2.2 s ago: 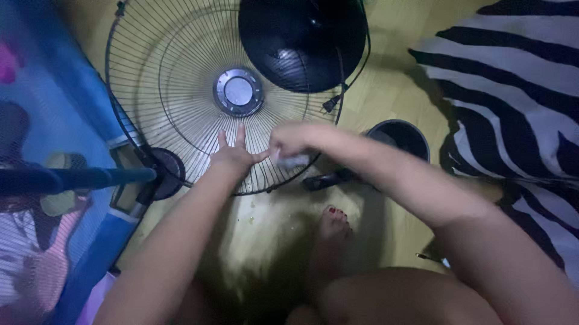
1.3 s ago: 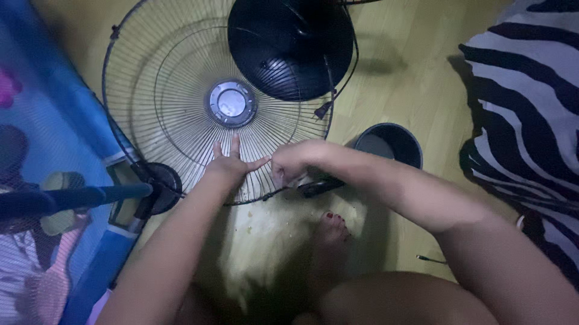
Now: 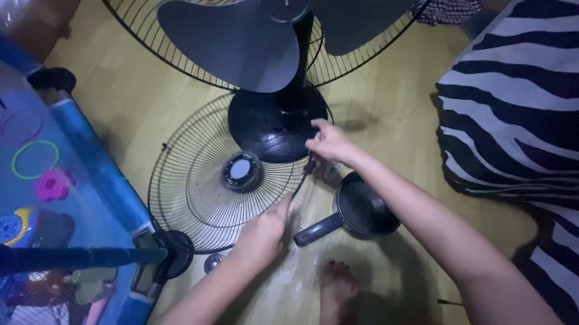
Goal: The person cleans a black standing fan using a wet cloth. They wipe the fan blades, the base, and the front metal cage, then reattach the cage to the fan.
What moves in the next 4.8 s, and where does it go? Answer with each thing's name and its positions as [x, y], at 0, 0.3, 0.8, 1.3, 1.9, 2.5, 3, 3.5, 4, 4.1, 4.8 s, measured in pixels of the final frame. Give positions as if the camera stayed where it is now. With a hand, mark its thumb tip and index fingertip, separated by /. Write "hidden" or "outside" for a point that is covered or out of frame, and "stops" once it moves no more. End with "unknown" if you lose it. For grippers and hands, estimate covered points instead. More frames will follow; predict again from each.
black wire front fan cage: [231, 172] [229, 193] [267, 178] [290, 146] [282, 161] [263, 173] [242, 163] [247, 155] [245, 155] [249, 155] [256, 167]
small grey wet cloth: [327, 173] [327, 173] [327, 173] [327, 173] [327, 173] [327, 173] [327, 173] [338, 182] [348, 100] [330, 91] [313, 102]
left hand: [273, 238]/[284, 195] [253, 212]/[278, 162] [191, 172]/[225, 105] [133, 125]/[181, 59] [190, 82]/[185, 73] [200, 117]/[195, 130] [175, 106]/[178, 123] [192, 104]/[190, 119] [181, 118]/[216, 76] [185, 116]/[228, 68] [248, 100]/[238, 97]
right hand: [308, 144]/[313, 123] [323, 111]/[320, 101] [400, 94]/[383, 80] [466, 97]/[444, 91] [453, 75]/[443, 89] [353, 88]/[353, 101] [354, 107]/[351, 104] [339, 166]/[338, 161] [372, 90]/[374, 85] [342, 79]/[346, 71] [307, 88]/[305, 76]

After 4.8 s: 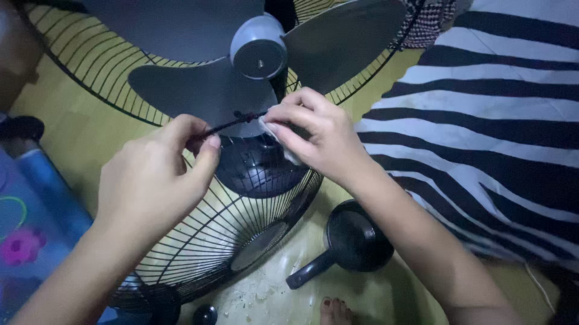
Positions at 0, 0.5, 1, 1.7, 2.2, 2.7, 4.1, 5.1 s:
small grey wet cloth: [282, 141] [280, 144] [288, 151] [311, 157] [297, 155] [310, 158] [372, 141] hidden
left hand: [213, 145]/[204, 140] [222, 145]/[208, 140] [223, 147]/[212, 138] [224, 149]/[212, 142] [225, 148]/[214, 140] [225, 149]/[214, 140] [216, 142]/[206, 136] [217, 144]/[205, 135]
right hand: [273, 129]/[270, 117] [280, 135]/[272, 123] [277, 134]/[272, 123] [304, 135]/[295, 129] [291, 139]/[282, 126] [294, 140]/[287, 132] [356, 113]/[350, 105] [314, 131]/[313, 125]

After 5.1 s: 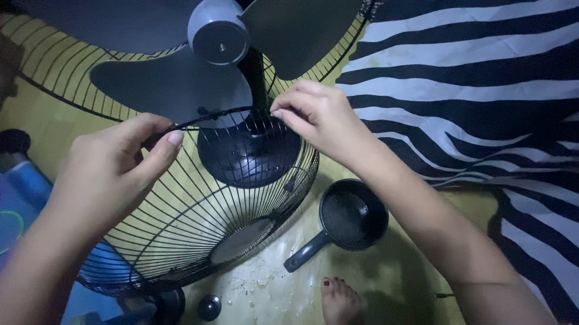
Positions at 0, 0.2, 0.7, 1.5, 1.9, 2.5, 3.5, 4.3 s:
black wire front fan cage: [208, 200] [209, 203] [208, 202] [210, 206] [209, 205] [206, 206] [197, 204] [199, 200]
small grey wet cloth: hidden hidden hidden hidden [265, 112] [263, 127] [272, 104] [228, 158]
left hand: [178, 141]/[167, 134] [180, 142]/[172, 137] [184, 141]/[176, 137] [189, 144]/[180, 139] [192, 142]/[182, 138] [189, 140]/[186, 138] [136, 178]/[153, 178] [126, 182]/[140, 168]
right hand: [279, 115]/[278, 108] [284, 129]/[281, 123] [276, 136]/[276, 129] [254, 120]/[254, 109] [271, 113]/[270, 107] [265, 133]/[261, 115] [271, 109]/[257, 92] [236, 162]/[211, 142]

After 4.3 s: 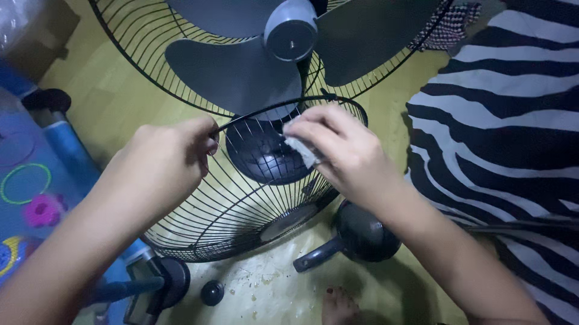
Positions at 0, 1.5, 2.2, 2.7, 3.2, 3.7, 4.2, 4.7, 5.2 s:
small grey wet cloth: [301, 146] [288, 150] [283, 152] [285, 148] [304, 136] [315, 130] [305, 151] [314, 170] [268, 217]
left hand: [200, 150]/[212, 141] [202, 146]/[221, 137] [202, 145]/[222, 132] [207, 145]/[224, 131] [212, 137]/[221, 127] [207, 137]/[218, 126] [204, 133]/[210, 124] [195, 135]/[201, 126] [216, 122]/[219, 111]
right hand: [305, 151]/[293, 128] [298, 161]/[283, 137] [300, 168]/[281, 140] [306, 163]/[285, 133] [322, 136]/[306, 109] [328, 135]/[309, 111] [313, 160]/[301, 137] [315, 172]/[306, 149] [279, 219]/[254, 196]

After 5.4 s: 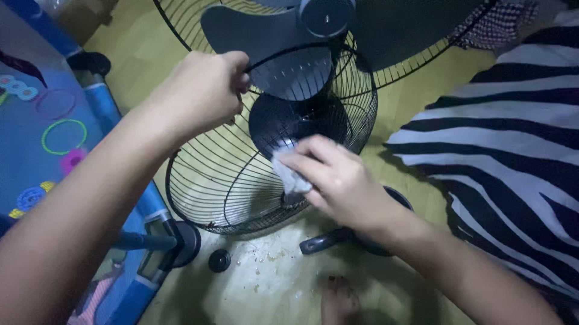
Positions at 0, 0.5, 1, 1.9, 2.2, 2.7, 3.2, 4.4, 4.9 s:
black wire front fan cage: [271, 140] [276, 145] [279, 143] [285, 140] [288, 142] [269, 134] [292, 72] outside outside
small grey wet cloth: [290, 172] [299, 206] [315, 239] [241, 221] [253, 234] [281, 226] stops
left hand: [238, 94]/[241, 87] [252, 81]/[250, 88] [250, 76]/[248, 91] [271, 77]/[268, 85] [261, 88]/[264, 78] [222, 71]/[232, 63] outside outside outside
right hand: [298, 183]/[284, 158] [302, 218]/[287, 202] [314, 235]/[294, 226] [257, 238]/[232, 215] [262, 250]/[261, 240] [338, 186]/[321, 176] [451, 88]/[440, 74] [551, 4]/outside [538, 5]/[514, 4]

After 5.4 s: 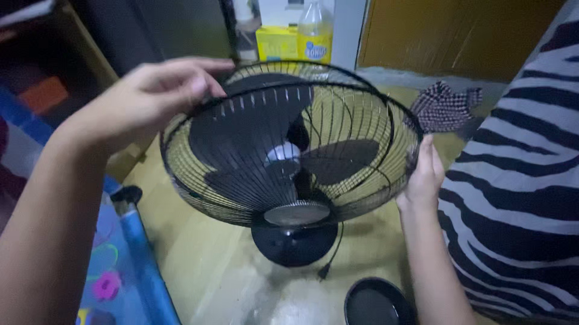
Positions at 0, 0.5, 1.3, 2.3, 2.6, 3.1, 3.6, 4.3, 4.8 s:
black wire front fan cage: [291, 155] [290, 161] [284, 160] [272, 143] [272, 142] [260, 144] [262, 176] [278, 149] [259, 155]
left hand: [207, 87]/[226, 75] [196, 119]/[209, 98] [201, 114]/[208, 77] [209, 54]/[213, 46] [204, 59]/[210, 45] [204, 65]/[225, 45] [253, 67]/[280, 48] [136, 76]/[141, 78] [154, 84]/[160, 100]
right hand: [432, 138]/[414, 134] [436, 147]/[422, 150] [430, 142]/[410, 145] [407, 140]/[397, 142] [405, 140]/[400, 140] [387, 143]/[406, 120] [407, 130]/[403, 161] [426, 178]/[410, 193] [419, 160]/[389, 158]

